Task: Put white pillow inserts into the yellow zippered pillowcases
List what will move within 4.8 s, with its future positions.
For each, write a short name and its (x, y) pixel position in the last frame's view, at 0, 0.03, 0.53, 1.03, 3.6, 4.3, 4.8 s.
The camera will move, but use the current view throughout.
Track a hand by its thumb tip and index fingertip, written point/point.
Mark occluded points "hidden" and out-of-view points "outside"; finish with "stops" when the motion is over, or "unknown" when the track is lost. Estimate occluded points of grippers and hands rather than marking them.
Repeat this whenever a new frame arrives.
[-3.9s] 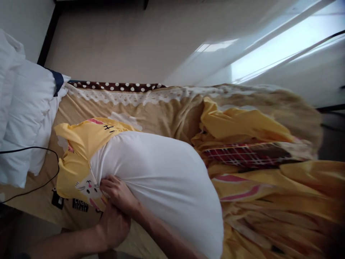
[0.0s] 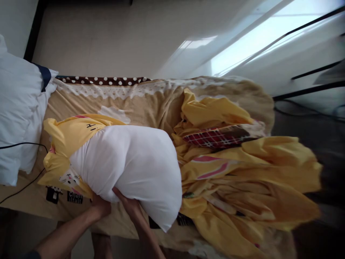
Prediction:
white pillow insert: (129, 167) (130, 167) (127, 161) (128, 164) outside outside outside
right hand: (115, 187)/(122, 176) (114, 186)/(121, 175) (114, 180)/(119, 170) (109, 204)/(111, 207) outside unknown

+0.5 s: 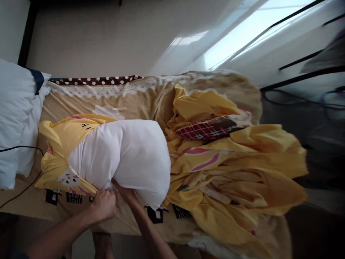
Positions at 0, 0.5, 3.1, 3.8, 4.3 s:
white pillow insert: (123, 158) (124, 161) outside outside outside
left hand: (112, 205)/(111, 197) (93, 185)/(91, 185) unknown
right hand: (111, 178)/(116, 168) (106, 201)/(108, 204) outside unknown

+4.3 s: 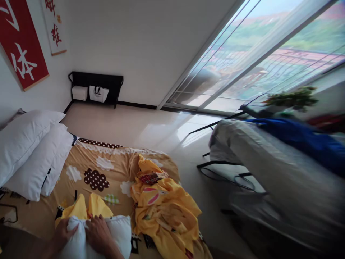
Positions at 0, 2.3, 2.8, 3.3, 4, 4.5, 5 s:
white pillow insert: (94, 239) (82, 255) (84, 257) outside (85, 255) stops
yellow bunny-print pillowcase: (86, 208) (88, 200) (87, 202) (87, 203) (92, 202) (88, 201) (85, 198)
left hand: (78, 227)/(76, 226) (76, 226)/(76, 226) (78, 225)/(78, 227) (79, 230)/(80, 228) (70, 232)/(70, 233) (61, 246)/(60, 241) (55, 249)/(57, 240)
right hand: (86, 232)/(84, 227) (75, 236)/(76, 236) (76, 245)/(77, 248) (77, 246)/(79, 251) (81, 231)/(82, 233) (81, 230)/(82, 230) (84, 225)/(86, 227)

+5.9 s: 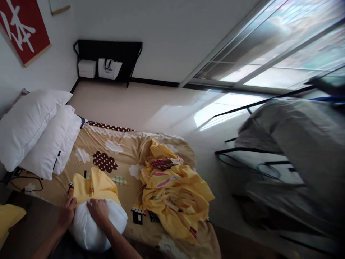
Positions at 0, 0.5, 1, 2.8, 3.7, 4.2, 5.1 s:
white pillow insert: (97, 223) (96, 227) (95, 227) (91, 221) (80, 192) (87, 194) (85, 213)
yellow bunny-print pillowcase: (94, 187) (95, 188) (94, 190) (91, 188) (86, 172) (87, 168) (96, 188)
left hand: (72, 207)/(78, 205) (84, 213)/(86, 203) (77, 205)/(79, 202) (90, 209)/(94, 199) (81, 178)/(81, 180) (90, 176)/(86, 180) (77, 196)/(76, 196)
right hand: (89, 202)/(90, 205) (91, 205)/(91, 205) (108, 241)/(111, 217) unknown

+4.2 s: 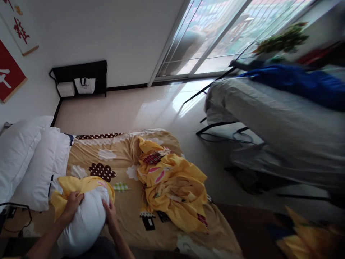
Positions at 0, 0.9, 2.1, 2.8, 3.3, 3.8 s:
white pillow insert: (85, 216) (89, 240) (87, 237) (89, 236) (89, 237) (92, 223)
yellow bunny-print pillowcase: (81, 187) (96, 207) (92, 206) (93, 208) (87, 214) (86, 206)
left hand: (85, 195)/(82, 200) (77, 223)/(77, 223) (67, 229)/(69, 227) (72, 227)/(75, 226) outside (76, 235)/(76, 230)
right hand: (105, 201)/(103, 195) (87, 211)/(86, 211) (83, 248)/(79, 225) (85, 228)/(76, 209) (79, 211)/(73, 207) (95, 198)/(93, 200)

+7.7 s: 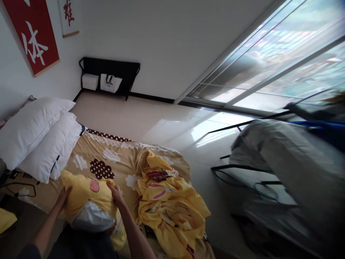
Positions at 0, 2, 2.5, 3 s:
white pillow insert: (92, 209) (95, 189) (100, 192) (105, 194)
yellow bunny-print pillowcase: (91, 196) (99, 188) (106, 195) (112, 198)
left hand: (70, 183)/(70, 185) (101, 204)/(99, 204) unknown
right hand: (108, 182)/(106, 187) (112, 211)/(113, 207) (124, 221)/(124, 222) (151, 239)/(154, 238)

